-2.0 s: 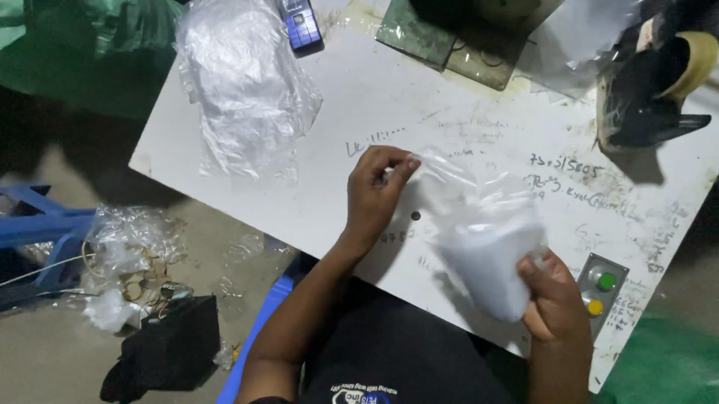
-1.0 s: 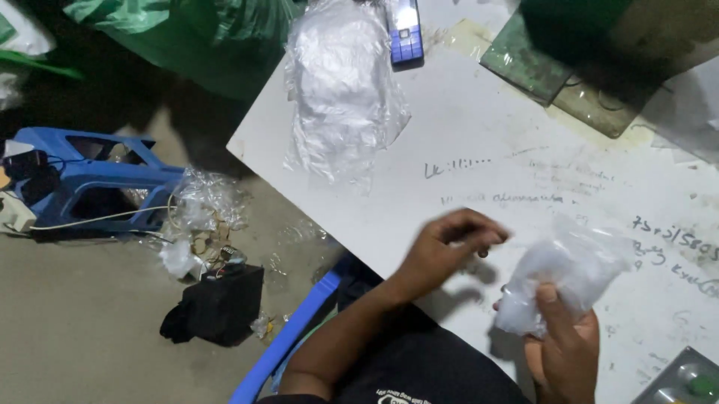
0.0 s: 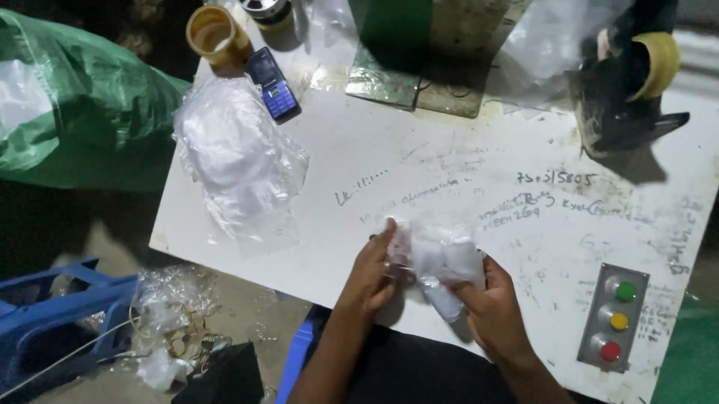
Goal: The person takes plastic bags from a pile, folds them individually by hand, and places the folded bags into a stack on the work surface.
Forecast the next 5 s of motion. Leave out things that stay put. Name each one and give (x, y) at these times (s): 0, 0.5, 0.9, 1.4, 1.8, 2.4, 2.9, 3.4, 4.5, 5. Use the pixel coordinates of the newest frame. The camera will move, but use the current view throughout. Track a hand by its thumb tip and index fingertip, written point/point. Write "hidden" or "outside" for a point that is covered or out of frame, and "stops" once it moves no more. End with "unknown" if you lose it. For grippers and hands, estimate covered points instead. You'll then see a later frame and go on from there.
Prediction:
folded bundle of plastic bags: (445, 267) (459, 266) (520, 270) (459, 279) (467, 267) (494, 263) (587, 237) stops
bundle of clear plastic bags: hidden hidden hidden hidden hidden hidden (548, 53) (523, 12) (541, 252) (533, 218)
bundle of clear plastic bags: hidden hidden hidden hidden hidden hidden (351, 4) outside (411, 204) (390, 209)
single clear plastic bag: (399, 249) (424, 256) (444, 241) (461, 272) (460, 250) (504, 263) (576, 243) stops
left hand: (398, 227)/(412, 243) (418, 230)/(434, 244) (431, 241)/(423, 243) (448, 240)/(450, 254) (494, 268)/(485, 264) (483, 277)/(480, 252) (369, 151)/(383, 145) outside (451, 234)/(408, 153) (518, 239)/(494, 222)
right hand: (446, 280)/(448, 258) (462, 281)/(474, 257) (510, 291)/(528, 268) (477, 300)/(477, 273) (486, 277)/(489, 248) (530, 266)/(526, 252) (591, 220)/(642, 184) (568, 10)/(559, 17) (554, 257)/(575, 226) (548, 268)/(560, 228)

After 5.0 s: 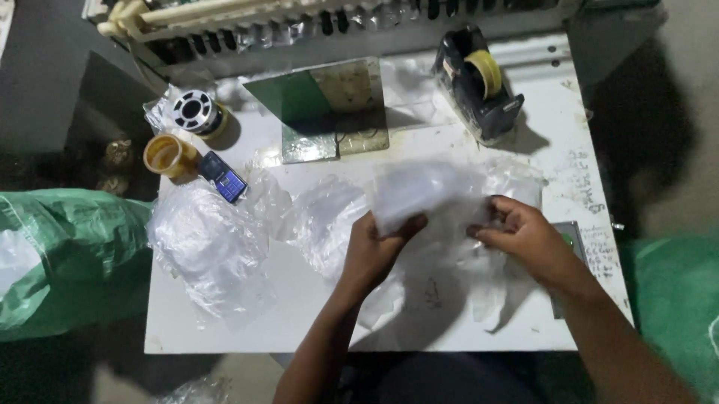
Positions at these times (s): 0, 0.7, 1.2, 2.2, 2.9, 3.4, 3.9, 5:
bundle of clear plastic bags: (433, 202) (440, 381) (432, 337) (459, 266) (450, 271) (441, 277) (441, 291) (453, 264)
single clear plastic bag: hidden hidden hidden (217, 287) (240, 275) (264, 301) (368, 272) (444, 256)
left hand: (430, 222)/(414, 217) (431, 394)/(439, 369) (409, 341)/(384, 373) (241, 295)/(233, 299) (263, 290)/(257, 293) (250, 301)/(261, 303) (356, 261)/(376, 277) (451, 265)/(444, 261)
right hand: (472, 238)/(473, 205) (453, 351)/(429, 320) (469, 361)/(468, 299) (453, 271)/(464, 242) (444, 275)/(454, 245) (435, 281)/(444, 259) (436, 291)/(435, 280) (457, 281)/(457, 251)

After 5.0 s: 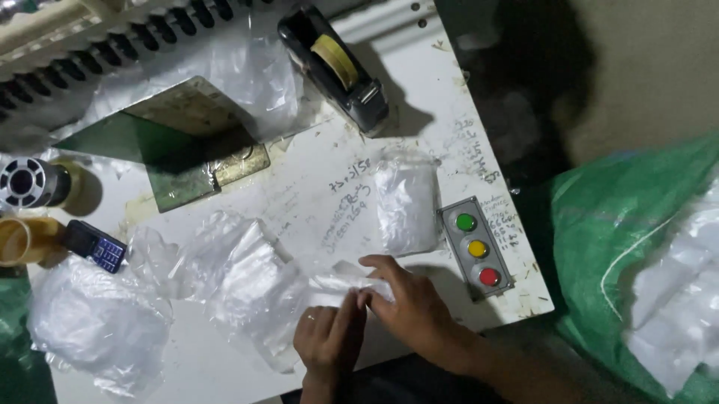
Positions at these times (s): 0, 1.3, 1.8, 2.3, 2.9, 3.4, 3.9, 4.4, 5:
bundle of clear plastic bags: (357, 286) (428, 273) stops
bundle of clear plastic bags: (249, 281) (249, 281) (244, 290) (341, 401) (334, 390) (309, 340) (342, 303) (327, 317) (305, 340)
single clear plastic bag: hidden hidden hidden hidden hidden hidden (124, 332) (172, 338) (179, 290)
left hand: (351, 291)/(344, 289) (203, 332)/(198, 331) (217, 283)/(210, 289) outside (298, 378)/(313, 394) (266, 365)/(265, 333) (119, 345)/(135, 352) (168, 345)/(182, 340) (276, 333)/(277, 329)
right hand: (369, 299)/(362, 268) (265, 294)/(265, 278) (299, 291)/(294, 287) (353, 372)/(347, 371) outside/(325, 363) (326, 358)/(326, 314) (326, 312)/(336, 275) (309, 328)/(315, 303) (298, 348)/(298, 321)

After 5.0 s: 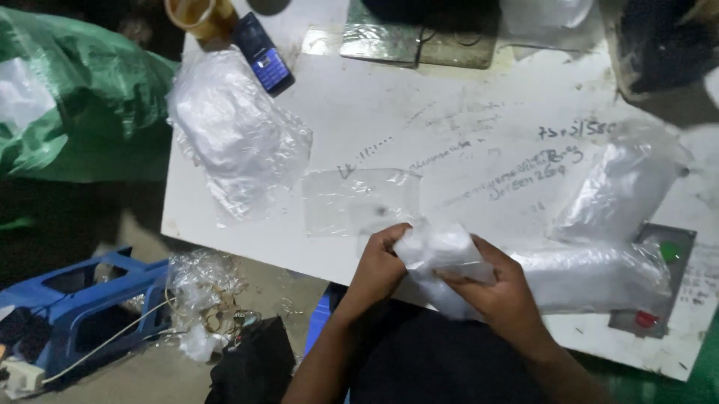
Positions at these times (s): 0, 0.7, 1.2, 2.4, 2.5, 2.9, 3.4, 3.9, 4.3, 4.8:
bundle of clear plastic bags: (444, 264) (475, 272) (465, 254) (461, 215) (479, 209) (464, 218) (457, 250) (458, 252) (469, 245) (472, 189)
left hand: (414, 240)/(418, 237) (420, 222)/(421, 240) (485, 234)/(470, 242) (397, 194)/(394, 165) (441, 226)/(449, 190) (451, 204)/(465, 183) (455, 238)/(446, 217) (448, 228)/(435, 226) (446, 243)/(433, 240) (467, 219)/(463, 228)
right hand: (444, 269)/(446, 243) (465, 274)/(467, 252) (467, 279)/(453, 245) (511, 218)/(497, 212) (507, 220)/(498, 212) (473, 227)/(478, 193) (468, 262)/(473, 224) (468, 242)/(468, 237) (512, 217)/(510, 204) outside

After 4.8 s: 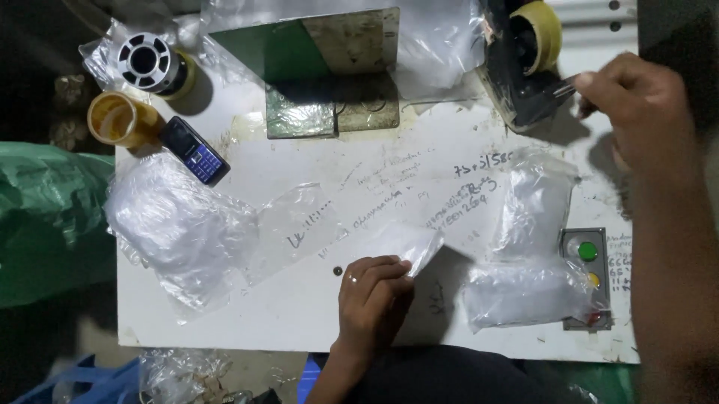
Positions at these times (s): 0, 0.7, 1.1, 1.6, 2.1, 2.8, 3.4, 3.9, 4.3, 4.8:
bundle of clear plastic bags: (530, 294) (530, 294) (530, 294) (507, 291) (415, 293) (422, 311) (422, 307) (387, 266) (413, 264) (493, 302)
bundle of clear plastic bags: (404, 249) (420, 257) (682, 290) hidden hidden hidden hidden hidden hidden hidden
left hand: (409, 275)/(407, 284) (428, 278)/(424, 282) (457, 285)/(454, 276) (464, 305)/(462, 287) (412, 279)/(410, 250) (416, 294)/(404, 283) (404, 300)/(394, 302) (395, 298)/(393, 302) (431, 297)/(426, 310) (415, 288)/(415, 280)
right hand: (574, 80)/(581, 106) (445, 267)/(452, 275) (603, 297)/(620, 295) (520, 294)/(532, 295) (423, 286)/(417, 252) (432, 300)/(427, 285) (465, 251)/(460, 242) (569, 101)/(581, 117) (469, 265)/(472, 279) (502, 297)/(509, 289)

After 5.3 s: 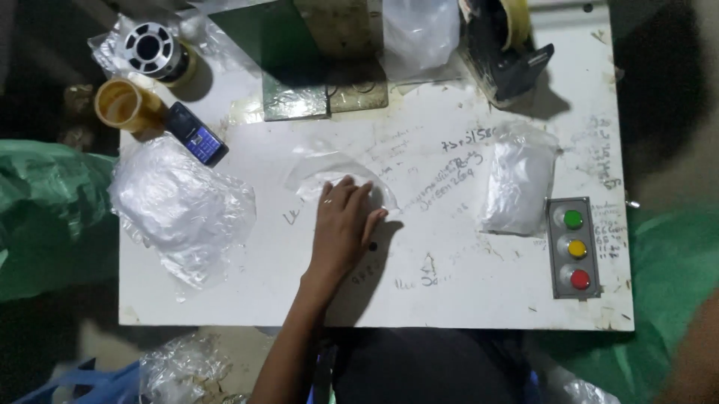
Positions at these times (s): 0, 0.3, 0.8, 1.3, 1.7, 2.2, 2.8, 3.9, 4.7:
folded bundle of plastic bags: (518, 180) (520, 190) (457, 273) (482, 196) (460, 178) stops
single clear plastic bag: (335, 180) (348, 145) (331, 154) (331, 154) (331, 154) (331, 154) hidden hidden hidden
stack of clear plastic bags: hidden hidden hidden (403, 11) (403, 11) outside (463, 113) (383, 282) (407, 235)
stack of clear plastic bags: hidden hidden hidden hidden outside outside (296, 135) (324, 179) (324, 179)
left hand: (387, 208)/(368, 180) (393, 197)/(377, 169) (435, 245)/(434, 216) (397, 214)/(392, 186) (306, 135)/(308, 120) outside/(220, 11) (284, 135)/(278, 119) (376, 287)/(371, 299) (312, 238)/(303, 231)
right hand: (628, 207)/(635, 188) (504, 160)/(512, 147) (463, 252)/(465, 239) (513, 190)/(518, 182) (473, 100)/(480, 89) outside (505, 123)/(536, 96) (437, 309)/(435, 298) (453, 246)/(457, 215)

